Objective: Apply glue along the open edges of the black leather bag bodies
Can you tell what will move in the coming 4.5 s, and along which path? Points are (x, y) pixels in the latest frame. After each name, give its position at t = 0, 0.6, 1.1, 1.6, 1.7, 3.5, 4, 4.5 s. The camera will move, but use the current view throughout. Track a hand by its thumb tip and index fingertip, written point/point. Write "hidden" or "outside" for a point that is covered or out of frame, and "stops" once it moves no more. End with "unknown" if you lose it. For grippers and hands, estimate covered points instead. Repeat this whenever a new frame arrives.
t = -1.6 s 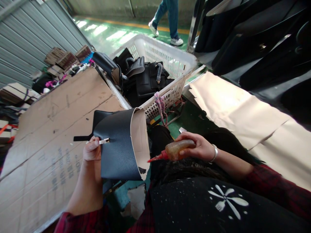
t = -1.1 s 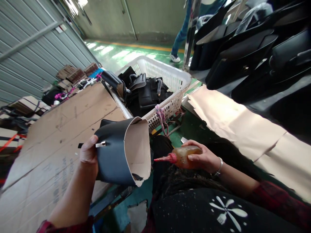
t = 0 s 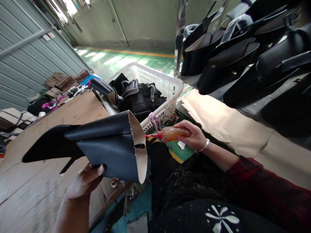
glue bottle with red nozzle: (171, 134) (169, 135) (169, 136) (169, 131) (168, 134) (171, 141) (171, 139) (173, 143)
right hand: (172, 137)/(174, 129) (170, 138)/(171, 131) (172, 138)/(172, 132) (170, 134)/(171, 126) (170, 138)/(170, 130) (175, 144)/(173, 137) (174, 142)/(173, 135) (176, 145)/(175, 138)

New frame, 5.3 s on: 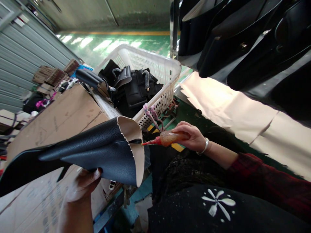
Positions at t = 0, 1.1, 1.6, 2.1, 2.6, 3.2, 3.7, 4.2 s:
black leather handbag body: (100, 152) (100, 156) (99, 161) (99, 166) (100, 172) (103, 174) (100, 178) (102, 181)
glue bottle with red nozzle: (169, 138) (172, 142) (170, 153) (171, 143) (168, 145) (167, 140) (170, 141) (174, 152)
left hand: (100, 167)/(104, 154) (102, 169)/(103, 155) (104, 174)/(107, 156) (106, 182)/(108, 167) (104, 196)/(102, 189) (101, 200)/(105, 183) (109, 202)/(109, 196) (109, 207)/(112, 202)
right hand: (173, 140)/(172, 133) (175, 146)/(174, 138) (174, 158)/(172, 147) (175, 147)/(174, 137) (171, 148)/(171, 140) (168, 143)/(169, 133) (174, 144)/(173, 136) (178, 154)/(175, 146)

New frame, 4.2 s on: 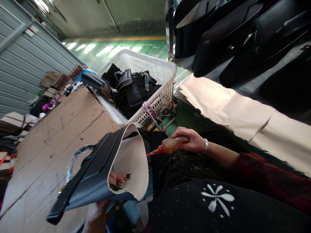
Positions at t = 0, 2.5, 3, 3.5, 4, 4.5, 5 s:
black leather handbag body: (105, 169) (113, 173) (116, 161) (121, 159) (124, 161) (127, 163) (126, 163)
glue bottle with red nozzle: (171, 145) (164, 168) (163, 159) (185, 138) (183, 136) (183, 147) (184, 142)
left hand: (111, 190)/(114, 188) (67, 226)/(100, 199) (89, 171)/(95, 164) (95, 186)/(101, 176) unknown
right hand: (175, 146)/(172, 140) (173, 166)/(158, 161) (171, 155)/(155, 147) (188, 141)/(189, 131) (185, 140)/(185, 131) (187, 149)/(185, 141) (188, 144)/(187, 136)

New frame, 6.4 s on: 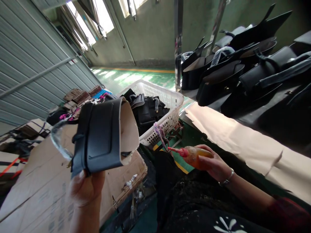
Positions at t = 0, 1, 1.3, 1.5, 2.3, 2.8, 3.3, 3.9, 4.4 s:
black leather handbag body: (103, 136) (125, 164) (126, 164) (126, 163) (126, 161) (127, 162) (126, 161) (130, 166) (132, 170)
glue bottle with red nozzle: (193, 155) (174, 150) (176, 161) (177, 159) (179, 169) (181, 167) (179, 168) (169, 180) (163, 177)
left hand: (82, 168)/(81, 151) (104, 185)/(109, 170) (106, 184)/(107, 169) (106, 184)/(107, 169) (109, 184)/(110, 168) (110, 184)/(110, 169) (110, 185)/(110, 169) (117, 183)/(117, 181) (95, 193)/(97, 188)
right hand: (197, 156)/(194, 150) (176, 153)/(176, 146) (179, 164)/(178, 156) (180, 162)/(179, 154) (181, 172)/(179, 162) (183, 170)/(182, 161) (181, 172)/(180, 162) (178, 178)/(165, 170) (169, 175)/(157, 167)

